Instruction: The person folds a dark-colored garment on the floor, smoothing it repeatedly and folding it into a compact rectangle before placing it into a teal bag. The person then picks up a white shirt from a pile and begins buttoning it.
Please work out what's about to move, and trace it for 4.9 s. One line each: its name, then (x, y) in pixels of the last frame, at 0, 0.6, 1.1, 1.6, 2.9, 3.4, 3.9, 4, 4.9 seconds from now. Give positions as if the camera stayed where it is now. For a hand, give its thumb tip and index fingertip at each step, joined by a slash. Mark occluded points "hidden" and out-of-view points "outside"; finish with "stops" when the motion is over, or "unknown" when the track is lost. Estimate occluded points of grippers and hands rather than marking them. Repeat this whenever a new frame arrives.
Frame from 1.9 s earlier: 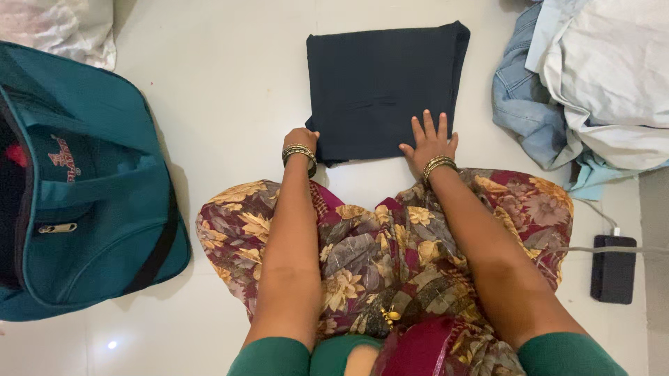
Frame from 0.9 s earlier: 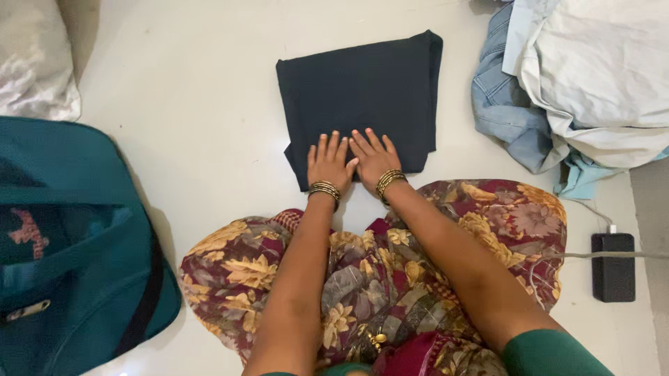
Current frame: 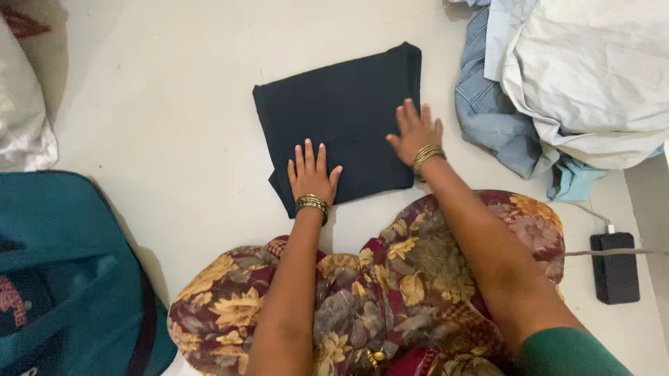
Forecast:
left hand: (341, 167)/(321, 144) (325, 156)/(314, 130) (339, 135)/(319, 111) (319, 105)/(297, 84) (299, 174)/(276, 153) (337, 187)/(319, 162) (317, 167)/(295, 141) (313, 171)/(296, 144) (321, 173)/(304, 153)
right hand: (391, 136)/(402, 108) (351, 144)/(356, 115) (329, 137)/(324, 108) (338, 106)/(349, 77) (375, 143)/(385, 115) (352, 192)/(353, 161) (318, 182)/(318, 157) (291, 176)/(289, 150) (268, 149)/(265, 118)

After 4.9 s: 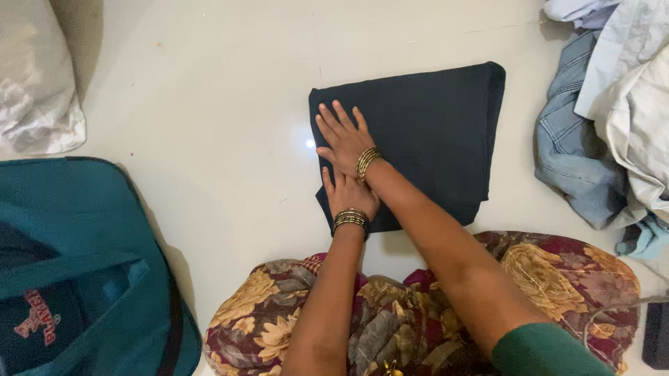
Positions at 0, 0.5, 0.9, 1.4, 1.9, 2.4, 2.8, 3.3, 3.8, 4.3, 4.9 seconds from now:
dark navy garment: (406, 148) (406, 148) (406, 148) (402, 140) (408, 148) (438, 193) (404, 155) stops
left hand: (374, 183)/(357, 158) (374, 177)/(356, 148) (372, 175)/(353, 147) (347, 183)/(304, 170) (349, 182)/(325, 163) (304, 188)/(308, 177) (390, 197)/(390, 185) (399, 213)/(390, 183) (398, 193)/(373, 163) (403, 195)/(381, 158) (397, 191)/(379, 159)
right hand: (320, 149)/(320, 114) (431, 107)/(447, 78) (397, 213)/(398, 180) (454, 173)/(497, 148) (473, 186)/(494, 142) (606, 206)/(584, 189) (423, 203)/(418, 180) (424, 189)/(443, 155) (383, 215)/(378, 187) (383, 132)/(386, 100) (386, 217)/(381, 186)

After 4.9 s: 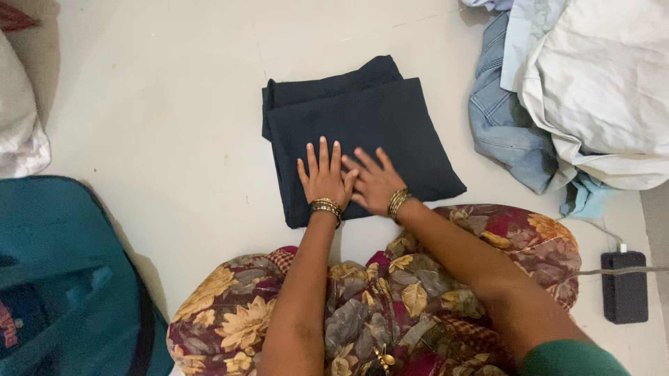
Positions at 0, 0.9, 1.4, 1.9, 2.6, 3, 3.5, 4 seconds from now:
dark navy garment: (358, 141) (373, 151) (127, 297) (222, 307) outside (75, 323) (59, 305) (83, 268)
teal duffel bag: (61, 292) (61, 292) (61, 292) outside outside outside outside outside
left hand: (355, 170)/(335, 143) (342, 168)/(321, 154) (41, 335)/outside (141, 274)/(119, 279) outside (50, 267)/(23, 253) (76, 277)/(51, 259) (168, 268)/(175, 253)
right hand: (349, 198)/(342, 170) (399, 160)/(418, 129) (263, 254)/(268, 172) (285, 282)/(278, 220) outside (88, 322)/(50, 287) (138, 308)/(122, 288) outside

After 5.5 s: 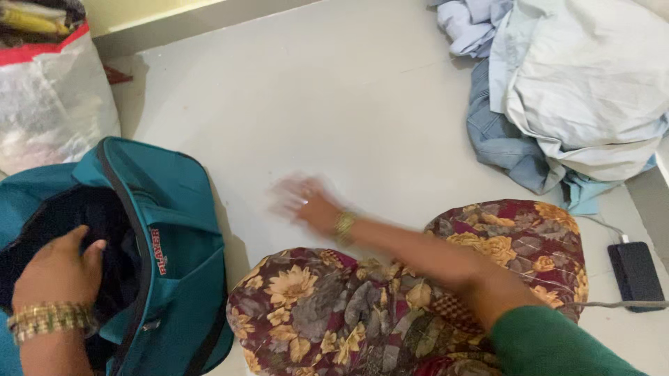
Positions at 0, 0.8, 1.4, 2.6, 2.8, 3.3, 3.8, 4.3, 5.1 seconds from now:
white collared shirt: (580, 89) (615, 52) (415, 141) (384, 183) (385, 184) (359, 142) (238, 224) (256, 221) (336, 175)
bundle of jeans and pale blue shirts: (507, 136) (507, 136) (507, 136) (507, 136) (507, 136) (507, 136) (507, 136) (543, 109) (577, 83)
left hand: (106, 243)/(90, 234) (342, 220)/(331, 202) (353, 172)/(313, 139) (336, 180)/(316, 181) (340, 190)/(327, 194) (250, 139)/(247, 136) (58, 114)/(32, 100) (57, 60)/(44, 45) (215, 91)/(203, 81)
right hand: (295, 215)/(270, 209) outside (524, 57)/(530, 37) (418, 155)/(414, 138) (414, 155)/(415, 134) (463, 101)/(472, 95) (453, 105)/(447, 90) (482, 132)/(492, 102) (628, 84)/(647, 61)

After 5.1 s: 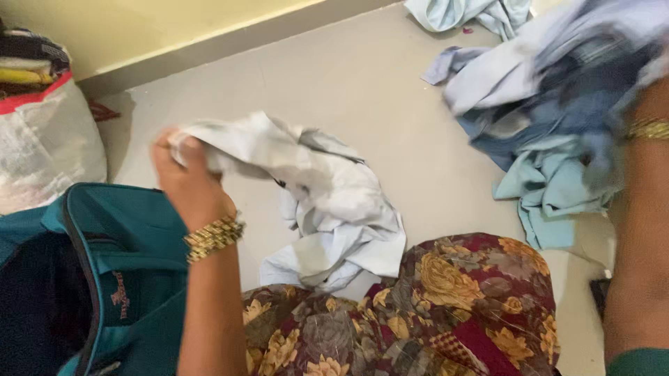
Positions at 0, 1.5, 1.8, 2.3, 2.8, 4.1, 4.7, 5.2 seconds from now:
white collared shirt: (319, 204) (359, 212) (361, 209) (348, 201) stops
bundle of jeans and pale blue shirts: (565, 104) (531, 119) stops
left hand: (189, 136)/(179, 126) (302, 194)/(296, 194) (301, 180)/(296, 178) (352, 197)/(346, 189) (358, 199)/(359, 191) (357, 201)/(355, 202) (360, 202)/(360, 203) (357, 197)/(354, 195)
right hand: (611, 105)/(629, 83) (433, 195)/(437, 187) (423, 174)/(427, 169) (379, 196)/(384, 190) (377, 193)/(372, 194) (371, 206)/(368, 204) (369, 202)/(372, 197) (374, 198)/(370, 200)

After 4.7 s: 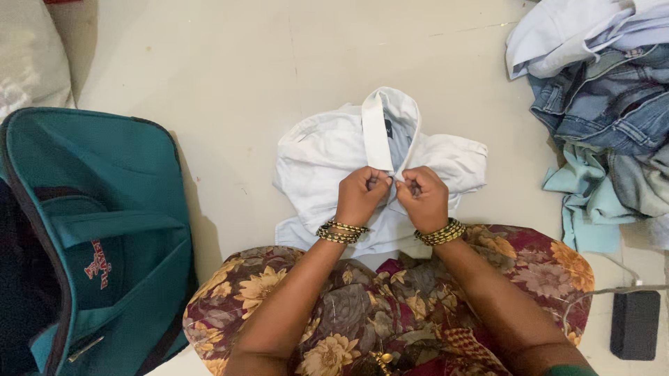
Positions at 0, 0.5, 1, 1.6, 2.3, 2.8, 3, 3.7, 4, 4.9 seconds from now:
white collared shirt: (371, 172) (370, 173) (372, 172) (372, 173) (373, 171) (371, 172) (370, 172) (370, 173) (372, 172) (389, 238)
left hand: (386, 182)/(385, 182) (388, 179)/(384, 174) (386, 180)/(387, 176) (390, 180)/(388, 177) (388, 180)/(385, 180) (388, 181)/(385, 182) (389, 181)/(385, 182) (385, 180)/(379, 180) (387, 177)/(376, 182) (412, 229)/(386, 242)
right hand: (399, 184)/(404, 178) (405, 180)/(399, 181) (399, 184)/(402, 180) (397, 184)/(399, 181) (395, 190)/(398, 183) (395, 187)/(398, 182) (397, 188)/(399, 181) (391, 187)/(398, 183) (392, 185)/(397, 181) (423, 246)/(427, 242)

